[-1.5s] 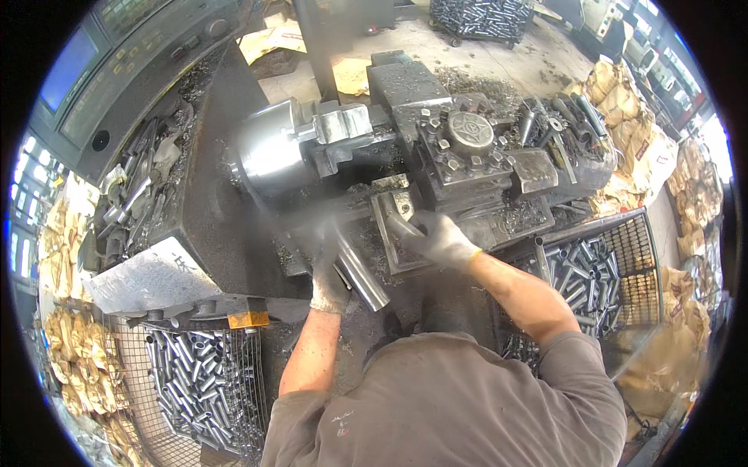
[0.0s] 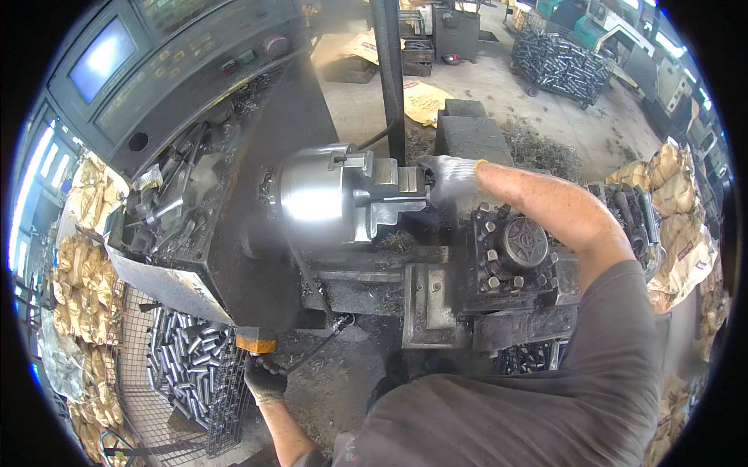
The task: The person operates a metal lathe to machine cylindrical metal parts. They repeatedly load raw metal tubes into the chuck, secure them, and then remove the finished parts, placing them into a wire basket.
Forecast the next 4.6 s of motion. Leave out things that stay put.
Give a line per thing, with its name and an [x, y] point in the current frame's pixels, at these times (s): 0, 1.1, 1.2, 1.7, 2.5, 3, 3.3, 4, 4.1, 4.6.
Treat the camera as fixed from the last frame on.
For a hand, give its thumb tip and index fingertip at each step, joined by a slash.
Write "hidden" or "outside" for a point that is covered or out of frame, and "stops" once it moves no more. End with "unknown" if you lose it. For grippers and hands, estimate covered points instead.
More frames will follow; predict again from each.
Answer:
flared steel tube: [423, 180] [424, 202] [424, 202] hidden hidden hidden hidden hidden hidden hidden
flared steel tube: hidden hidden hidden hidden hidden hidden hidden [192, 448] outside outside
flared steel tube: hidden hidden hidden hidden hidden hidden hidden [193, 446] outside hidden
left hand: [245, 355]/[257, 358] [315, 158]/[293, 131] [337, 241]/[328, 227] outside outside [256, 464]/[260, 463] [260, 460]/[267, 460] [226, 463]/outside outside outside
right hand: [433, 203]/[418, 166] [486, 340]/[485, 328] [463, 345]/[460, 336] [332, 461]/[326, 456] outside [216, 403]/[214, 399] [219, 400]/[218, 399] [187, 440]/[184, 441] outside unknown

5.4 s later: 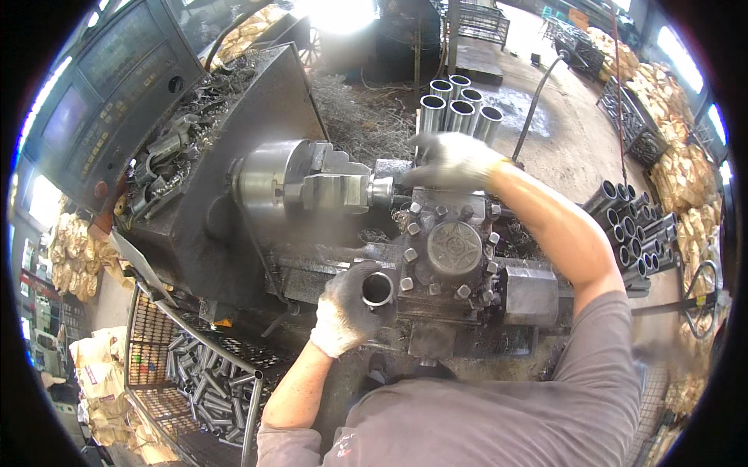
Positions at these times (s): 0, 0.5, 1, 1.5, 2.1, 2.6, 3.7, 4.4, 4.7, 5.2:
flared steel tube: [380, 190] [391, 191] [394, 181] [426, 175] [356, 326] [455, 344] [447, 342] stops
flared steel tube: [375, 291] [388, 292] [388, 292] [388, 292] [388, 292] [388, 292] [320, 328] [368, 182] [405, 184] [396, 187]
steel split sleeve half: hidden hidden hidden hidden [359, 334] [341, 312] [304, 311] [348, 195] hidden hidden
steel split sleeve half: hidden hidden hidden hidden [373, 329] [373, 332] [341, 309] [350, 172] hidden hidden
steel lathe chuck: [290, 187] [310, 178] [314, 175] [299, 178] stops
left hand: [387, 304]/[374, 267] [303, 190]/[295, 143] [311, 165]/[310, 125] [308, 176]/[296, 138] [364, 311]/[362, 307] [364, 316]/[350, 285] [285, 264]/[347, 254] [352, 244]/[351, 236] [272, 310]/[275, 307] [208, 322]/[224, 327]
right hand: [412, 180]/[425, 152] [401, 216]/[400, 206] [396, 194]/[400, 175] [461, 199]/[466, 173] [365, 366]/[379, 346] [419, 352]/[431, 332] [309, 342]/[342, 307] [413, 231]/[407, 171] [427, 207]/[426, 182] [409, 214]/[416, 196]

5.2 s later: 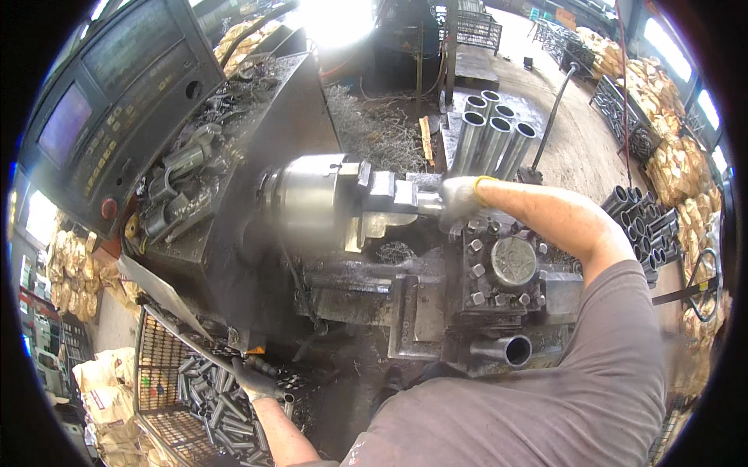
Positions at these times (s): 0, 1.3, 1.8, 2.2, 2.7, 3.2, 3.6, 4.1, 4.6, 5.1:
flared steel tube: [501, 349] [501, 349] outside outside hidden hidden hidden hidden hidden hidden
left hand: [232, 356]/[250, 360] [378, 411]/[373, 403] outside outside outside outside outside unknown
right hand: [445, 229]/[445, 209] [518, 352]/[529, 314] [370, 465]/[367, 448] outside outside unknown

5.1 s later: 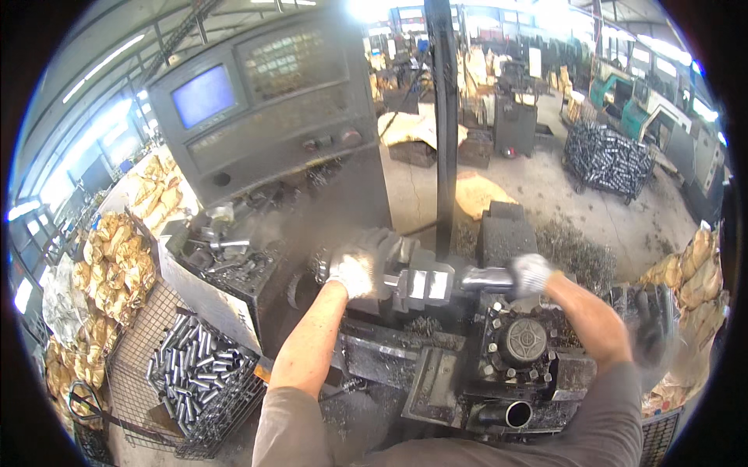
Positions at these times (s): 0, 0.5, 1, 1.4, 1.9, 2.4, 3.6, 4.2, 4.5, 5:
flared steel tube: [486, 279] [431, 357] [436, 412] outside hidden hidden hidden hidden hidden hidden
flared steel tube: [504, 414] [504, 414] [504, 414] [504, 414] [414, 435] [412, 366] [464, 284] stops
steel split sleeve half: hidden [423, 363] [403, 404] [388, 406] [390, 431] [403, 365] hidden hidden hidden hidden
steel split sleeve half: hidden [446, 352] [432, 390] [432, 390] [432, 390] [419, 356] hidden hidden hidden hidden
left hand: [386, 281]/[398, 235] [442, 378]/[439, 344] [407, 382]/[425, 382] [389, 380]/[411, 390] [402, 400]/[421, 411] [384, 360]/[410, 354] [296, 408]/[296, 409] [264, 379]/[274, 381] [257, 377]/[238, 366] [321, 172]/[298, 134]
right hand: [512, 299]/[517, 277] [431, 398]/[460, 361] [431, 448]/[444, 439] outside [435, 433]/[441, 406] [399, 400]/[418, 386] [472, 307]/[469, 284] [470, 295]/[474, 271] [492, 359]/[494, 341] [454, 438]/[459, 424]

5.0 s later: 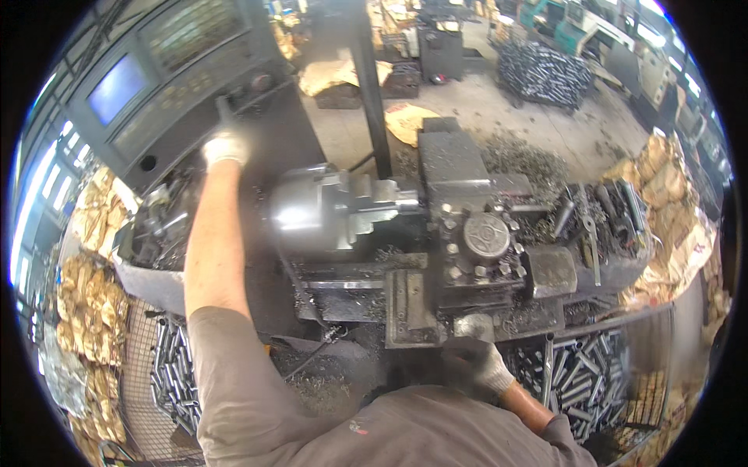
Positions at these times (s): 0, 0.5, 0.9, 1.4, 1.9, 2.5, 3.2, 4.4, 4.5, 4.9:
left hand: [245, 127]/[216, 98] [362, 421]/[357, 419] outside outside outside outside outside unknown
right hand: [447, 361]/[448, 345] [400, 393]/[393, 381] outside outside unknown

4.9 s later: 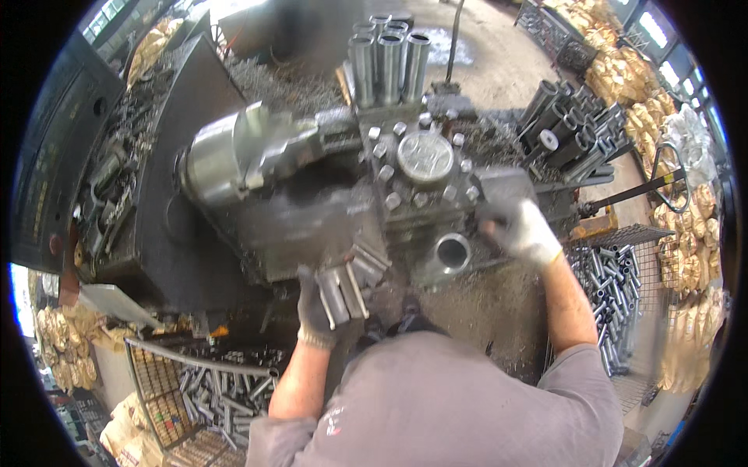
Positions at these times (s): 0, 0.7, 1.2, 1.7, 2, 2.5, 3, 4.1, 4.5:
flared steel tube: [448, 257] [448, 257] [448, 257] [448, 257] [448, 257] [448, 257] [448, 257] [448, 257] [374, 365]
flared steel tube: [415, 69] [265, 132] [300, 289] [304, 141] [344, 135] [338, 139] [337, 134] [337, 134] hidden
steel split sleeve half: [340, 295] [260, 198] [284, 298] [279, 161] hidden hidden hidden hidden hidden
steel split sleeve half: [368, 264] [368, 264] [339, 250] [275, 137] hidden hidden hidden hidden hidden
left hand: [294, 266]/[348, 249] [311, 204]/[245, 170] [247, 266]/[288, 257] [277, 259]/[281, 235] [286, 311]/[285, 303] [207, 355]/[226, 352] [204, 350]/[203, 353] [357, 391]/[355, 392] [387, 433]/[388, 429]
right hand: [483, 224]/[483, 219] [295, 149]/[278, 126] [345, 263]/[351, 254] [359, 164]/[330, 109] [373, 143]/[360, 125] [353, 156]/[354, 146] [389, 115]/[386, 87] [463, 278]/[463, 239] [372, 343]/[376, 329]

